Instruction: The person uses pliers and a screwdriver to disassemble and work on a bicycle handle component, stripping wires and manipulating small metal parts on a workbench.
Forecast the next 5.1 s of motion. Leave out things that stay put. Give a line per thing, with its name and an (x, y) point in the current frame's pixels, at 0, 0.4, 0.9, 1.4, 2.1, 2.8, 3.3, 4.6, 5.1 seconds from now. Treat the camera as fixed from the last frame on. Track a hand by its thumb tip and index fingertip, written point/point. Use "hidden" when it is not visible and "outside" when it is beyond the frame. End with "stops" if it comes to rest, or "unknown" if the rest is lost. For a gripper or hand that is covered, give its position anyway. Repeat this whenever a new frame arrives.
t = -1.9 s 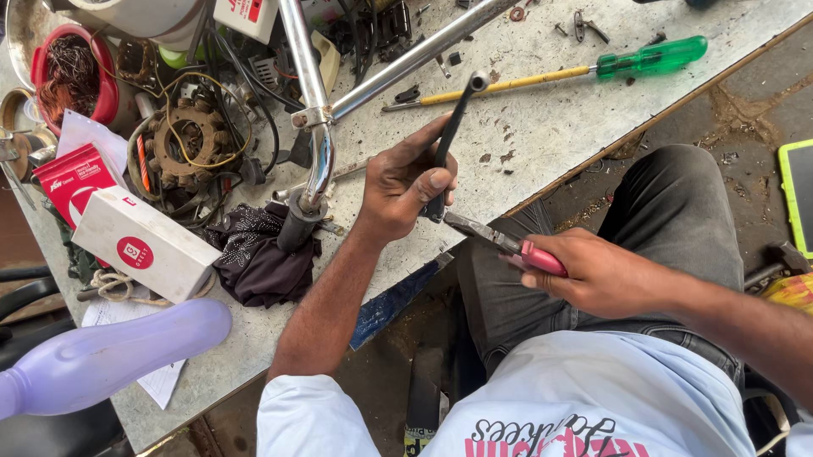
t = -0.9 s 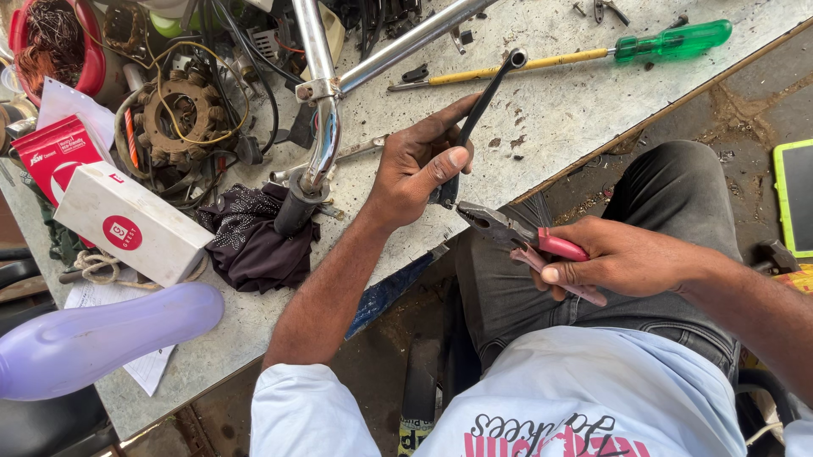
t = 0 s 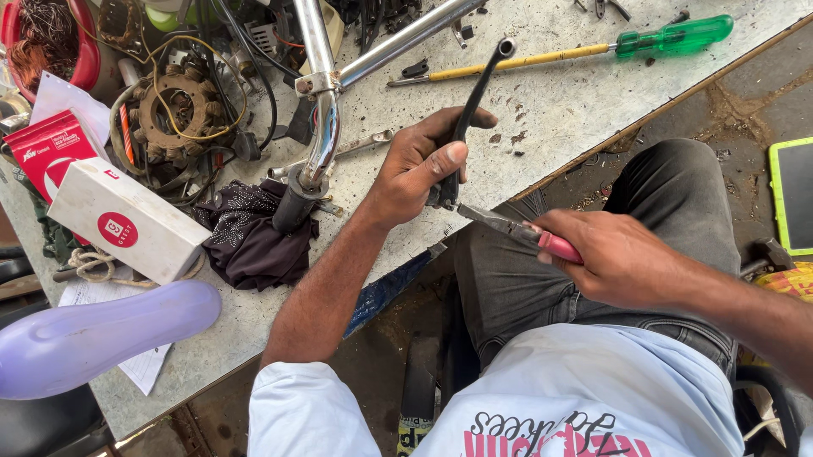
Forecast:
black brake lever: (465, 122) (468, 123) (467, 125) (472, 129) (439, 145) (425, 137) (393, 182) (429, 198) (432, 196)
red-handled pliers: (526, 234) (531, 225) (527, 238) (530, 229) (537, 217) (525, 204) (520, 226) (535, 240) (543, 223)
left hand: (462, 149)/(488, 123) (475, 152)/(489, 130) (474, 160)/(489, 132) (482, 161)/(491, 135) (413, 146)/(463, 175) (424, 162)/(446, 184) (372, 187)/(412, 197) (404, 209)/(449, 221) (377, 187)/(444, 202)
right hand: (542, 260)/(533, 226) (559, 244)/(554, 204) (535, 271)/(549, 261) (550, 251)/(546, 213) (587, 235)/(559, 193) (545, 223)/(562, 177) (549, 241)/(549, 211) (548, 298)/(542, 263) (549, 231)/(564, 204)

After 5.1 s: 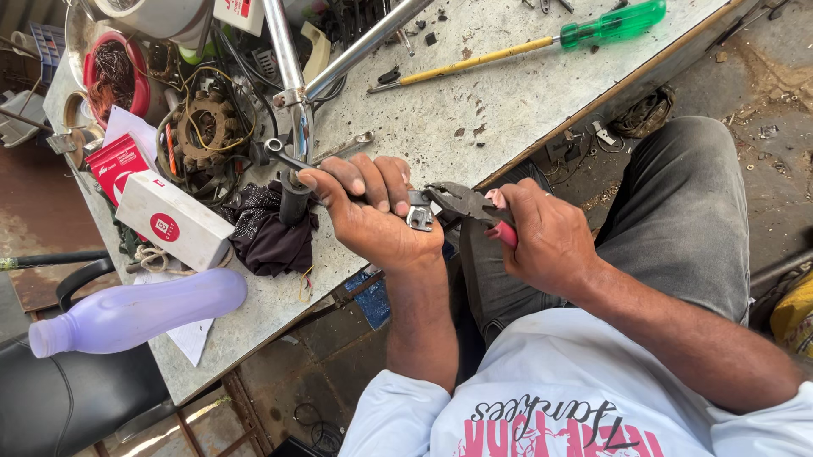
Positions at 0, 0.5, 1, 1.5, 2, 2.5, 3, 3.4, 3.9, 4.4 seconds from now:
black brake lever: (346, 187) (368, 143) (372, 168) (392, 161) (406, 149) (387, 146) (380, 153) (379, 161) (390, 189) (382, 231)
red-handled pliers: (485, 213) (511, 165) (494, 213) (503, 228) (506, 215) (511, 220) (540, 202) (522, 223) (534, 215) (539, 216)
left hand: (298, 180)/(358, 192) (309, 129)/(367, 138) (327, 136)/(367, 160) (363, 135)/(372, 143) (379, 138)/(377, 134) (393, 148)/(381, 142) (401, 151)/(381, 148) (408, 157)/(384, 154) (413, 178)/(400, 171) (379, 254)/(366, 231)
right hand: (494, 221)/(500, 195) (516, 174)/(531, 141) (500, 251)/(492, 204) (521, 273)/(501, 265) (518, 262)/(514, 259) (522, 269)/(512, 265) (541, 246)/(547, 230) (526, 268)/(518, 253) (531, 256)/(536, 239) (541, 258)/(546, 244)

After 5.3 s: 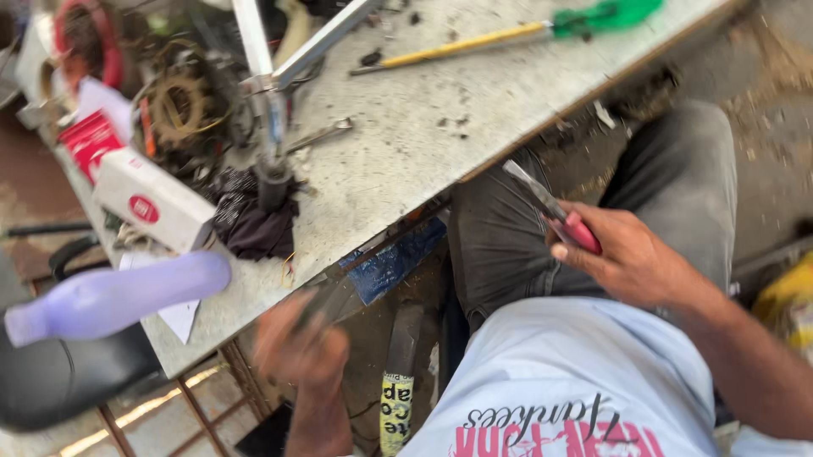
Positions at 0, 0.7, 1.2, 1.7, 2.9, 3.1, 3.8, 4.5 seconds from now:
black brake lever: (310, 312) (361, 247) (367, 241) (373, 244) (355, 227) (350, 230) (346, 270) (340, 285)
red-handled pliers: (556, 212) (543, 221) (540, 237) (513, 256) (406, 278) (403, 282) (432, 316) (427, 321)
left hand: (317, 304)/(315, 286) (357, 270)/(345, 278) (365, 258)/(353, 266) (367, 259)/(395, 241) (327, 234)/(381, 242) (326, 244)/(379, 242) (314, 287)/(376, 262) (352, 305)/(356, 269)
right hand: (554, 251)/(557, 233) (545, 264)/(550, 246) (544, 279)/(541, 234) (514, 294)/(508, 283) (416, 324)/(416, 309) (417, 330)/(409, 311) (442, 367)/(448, 357) (423, 361)/(425, 352)

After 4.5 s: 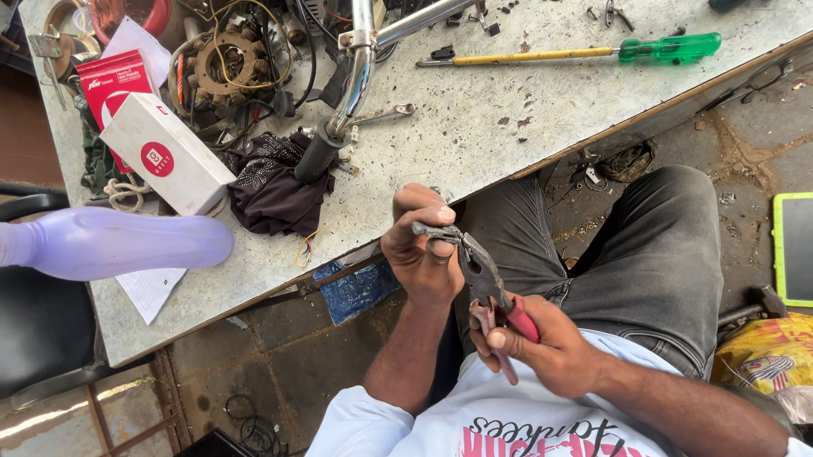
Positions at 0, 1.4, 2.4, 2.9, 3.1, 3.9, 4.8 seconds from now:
black brake lever: (436, 231) (463, 241) (457, 243) (459, 238) (452, 234) (447, 243) (441, 269)
red-handled pliers: (493, 296) (516, 310) (514, 304) (519, 314) (512, 315) (518, 315) (516, 341)
left hand: (453, 249)/(451, 219) (483, 282)/(480, 239) (468, 240)/(461, 223) (451, 262)/(473, 238) (443, 259)/(466, 238) (452, 265)/(459, 238) (436, 320)/(459, 280)
right hand: (490, 333)/(481, 331) (522, 345)/(505, 350) (520, 340)/(498, 338) (539, 354)/(498, 347) (534, 352)/(483, 341) (545, 353)/(479, 328) (534, 378)/(488, 374)

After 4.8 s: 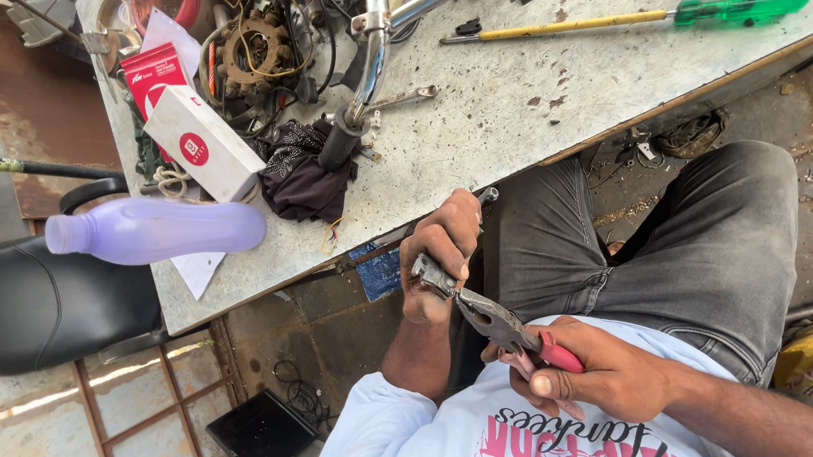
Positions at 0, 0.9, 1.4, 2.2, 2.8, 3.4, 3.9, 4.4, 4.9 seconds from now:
black brake lever: (438, 267) (434, 254) (434, 261) (429, 261) (436, 262) (432, 261) (375, 200) (433, 195) (484, 198)
red-handled pliers: (521, 339) (514, 322) (513, 326) (512, 326) (509, 336) (521, 330) (539, 165) (535, 86) (536, 90)
left hand: (427, 321)/(460, 276) (450, 286)/(453, 245) (443, 301)/(455, 258) (452, 295)/(449, 251) (422, 301)/(455, 275) (440, 298)/(452, 261) (362, 224)/(354, 169) (412, 188)/(426, 140) (482, 201)/(487, 192)
right hand: (534, 380)/(492, 369) (513, 353)/(504, 355) (510, 360)/(508, 350) (526, 358)/(480, 344) (528, 374)/(480, 359) (539, 363)/(492, 352) (552, 198)/(564, 140) (523, 122)/(535, 62) (476, 187)/(467, 170)

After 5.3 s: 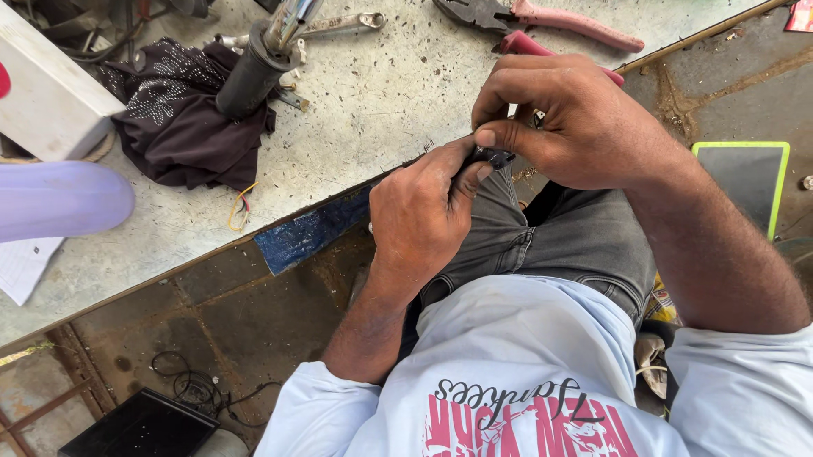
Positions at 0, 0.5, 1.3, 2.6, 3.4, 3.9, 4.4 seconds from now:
black brake lever: (490, 157) (485, 158) (473, 156) (439, 124) (411, 88) (419, 88) (419, 89)
left hand: (492, 164)/(474, 142) (484, 163)/(475, 137) (475, 164)/(470, 136) (448, 141)/(446, 102) (428, 96)/(414, 73) (432, 98)/(418, 80) (432, 99)/(418, 80)
right hand: (477, 140)/(483, 129) (488, 145)/(488, 136) (479, 151)/(486, 143) (560, 83)/(566, 74) outside outside outside

